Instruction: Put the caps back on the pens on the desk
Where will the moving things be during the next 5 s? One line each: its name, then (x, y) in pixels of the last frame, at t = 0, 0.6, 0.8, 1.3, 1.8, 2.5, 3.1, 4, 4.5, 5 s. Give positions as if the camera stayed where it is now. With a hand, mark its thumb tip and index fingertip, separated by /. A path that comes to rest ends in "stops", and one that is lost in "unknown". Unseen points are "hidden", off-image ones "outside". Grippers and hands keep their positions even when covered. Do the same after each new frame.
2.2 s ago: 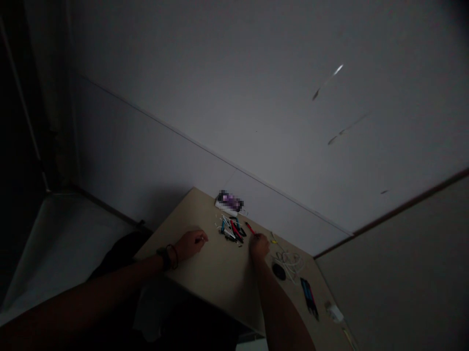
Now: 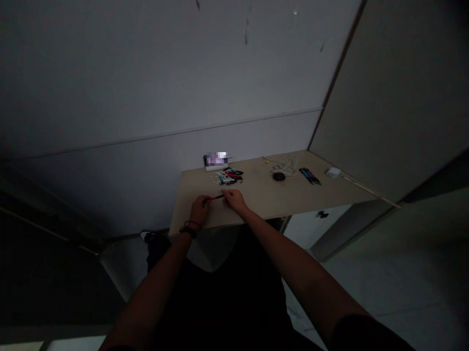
red pen: (215, 198) (216, 201) (215, 201) (214, 201) (217, 202) (217, 200) (219, 200) (218, 199) (220, 189) (226, 177)
black pen grip section: (221, 196) (223, 197) (222, 197) (221, 199) (223, 199) (224, 197) (226, 197) (226, 196) (225, 186) (230, 175)
left hand: (210, 201)/(211, 199) (210, 202)/(214, 206) (210, 202)/(214, 208) (211, 204)/(211, 202) (214, 206)/(215, 211) (215, 206)/(212, 204) (213, 204)/(215, 210) (213, 203)/(213, 206) (217, 191)/(216, 189) (225, 176)/(226, 181)
right hand: (221, 189)/(225, 200) (223, 188)/(228, 201) (223, 189)/(227, 202) (221, 191)/(228, 206) (223, 190)/(229, 202) (225, 191)/(231, 202) (228, 189)/(232, 200) (228, 188)/(233, 199) (227, 180)/(234, 190) unknown

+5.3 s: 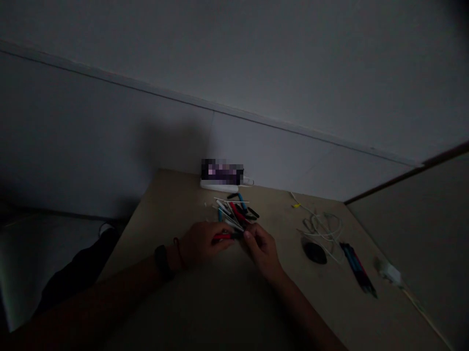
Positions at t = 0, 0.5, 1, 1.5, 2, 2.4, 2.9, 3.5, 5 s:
red pen: (226, 236) (224, 234) (226, 240) (226, 240) (226, 240) (225, 236) (220, 220) (224, 234) (226, 242)
black pen grip section: (239, 235) (237, 235) (238, 240) (238, 240) (237, 240) (238, 236) (231, 217) (237, 235) (238, 241)
left hand: (233, 242)/(231, 237) (230, 240)/(227, 238) (232, 245)/(230, 244) (231, 246)/(229, 244) (231, 246)/(228, 244) (229, 242)/(229, 238) (223, 224)/(221, 224) (229, 240)/(228, 239) (232, 245)/(229, 254)
right hand: (245, 233)/(247, 244) (244, 236)/(246, 250) (244, 238)/(252, 255) (244, 238)/(252, 254) (243, 238)/(251, 254) (249, 234)/(251, 250) (247, 226)/(245, 224) (247, 231)/(250, 247) (241, 239)/(244, 256)

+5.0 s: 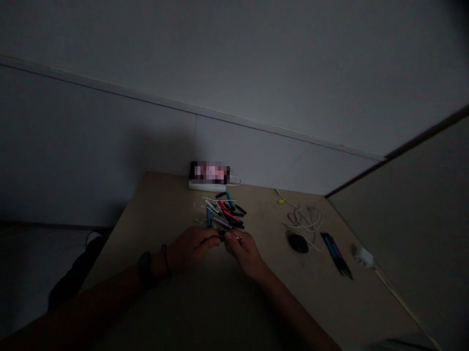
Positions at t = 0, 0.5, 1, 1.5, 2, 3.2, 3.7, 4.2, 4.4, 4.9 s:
left hand: (219, 241)/(216, 250) (223, 237)/(218, 253) (219, 240)/(216, 243) (217, 238)/(213, 249) (220, 245)/(218, 242) (220, 246)/(216, 241) (216, 238)/(212, 249) (218, 245)/(216, 241) (218, 244)/(215, 245) (220, 245)/(216, 239)

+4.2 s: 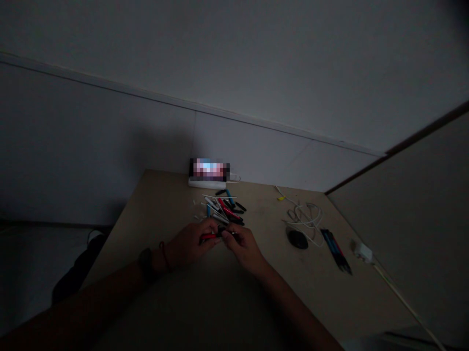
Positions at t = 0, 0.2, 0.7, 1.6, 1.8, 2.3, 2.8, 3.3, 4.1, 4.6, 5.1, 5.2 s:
red pen: (210, 236) (210, 235) (209, 235) (211, 234) (211, 235) (208, 236) (204, 228) (204, 229) (205, 231) stops
black pen grip section: (221, 233) (221, 233) (222, 233) (223, 231) (223, 232) (233, 227) (240, 219) hidden hidden hidden hidden hidden
white pen refill: hidden hidden hidden hidden hidden (221, 234) (217, 223) (219, 224) (221, 225) (224, 229) stops
left hand: (218, 242)/(216, 238) (219, 241)/(216, 242) (220, 242)/(216, 236) (218, 235)/(219, 238) (219, 238)/(219, 240) (218, 238)/(216, 242) (215, 228)/(211, 235) (214, 229)/(212, 235) (215, 231)/(214, 236) (218, 234)/(215, 241) stops
right hand: (222, 233)/(226, 243) (223, 232)/(226, 243) (223, 231)/(228, 243) (224, 231)/(230, 243) (224, 231)/(231, 244) (233, 223)/(236, 237) (242, 216)/(239, 214) (230, 223)/(227, 216) (237, 218)/(233, 214) (236, 216)/(234, 208) (227, 226)/(224, 227) (228, 226)/(225, 227)

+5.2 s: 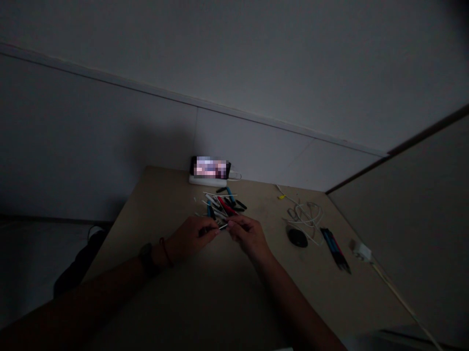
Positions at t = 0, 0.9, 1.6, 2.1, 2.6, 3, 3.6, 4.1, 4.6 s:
red pen: (208, 230) (210, 219) (220, 221) (222, 223) (222, 223) (222, 223) (222, 223) (223, 221) (235, 210)
white pen refill: (223, 227) (232, 204) (232, 202) (233, 202) (233, 202) (233, 202) (233, 202) (233, 202) hidden
left hand: (219, 232)/(218, 237) (211, 209)/(206, 211) (217, 228)/(219, 226) (219, 234)/(218, 237) (219, 235)/(219, 236) (219, 235)/(220, 237) (217, 236)/(219, 237) (214, 231)/(218, 235) (211, 221)/(215, 221)
right hand: (229, 223)/(225, 224) (232, 221)/(226, 220) (234, 218)/(234, 212) (234, 218)/(237, 218) (234, 218)/(236, 216) (234, 218)/(236, 217) (234, 217)/(235, 217) (236, 216)/(238, 214) (245, 212)/(246, 209)

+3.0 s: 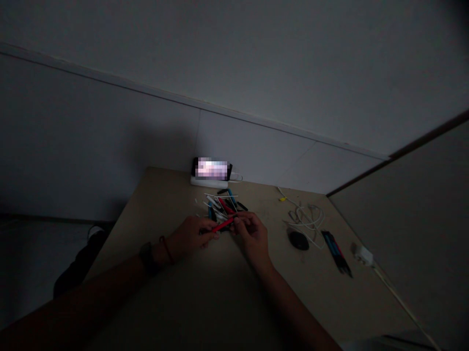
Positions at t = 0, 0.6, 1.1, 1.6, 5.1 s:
red pen: (223, 224) (223, 224) (224, 222) (236, 211) hidden
left hand: (220, 237)/(221, 238) (218, 237)/(219, 239) (215, 232)/(219, 236) (212, 223)/(216, 222) (195, 209)/(201, 208)
right hand: (235, 219)/(237, 218) (235, 219)/(236, 218) (238, 218)/(239, 215) (246, 214)/(247, 211) unknown

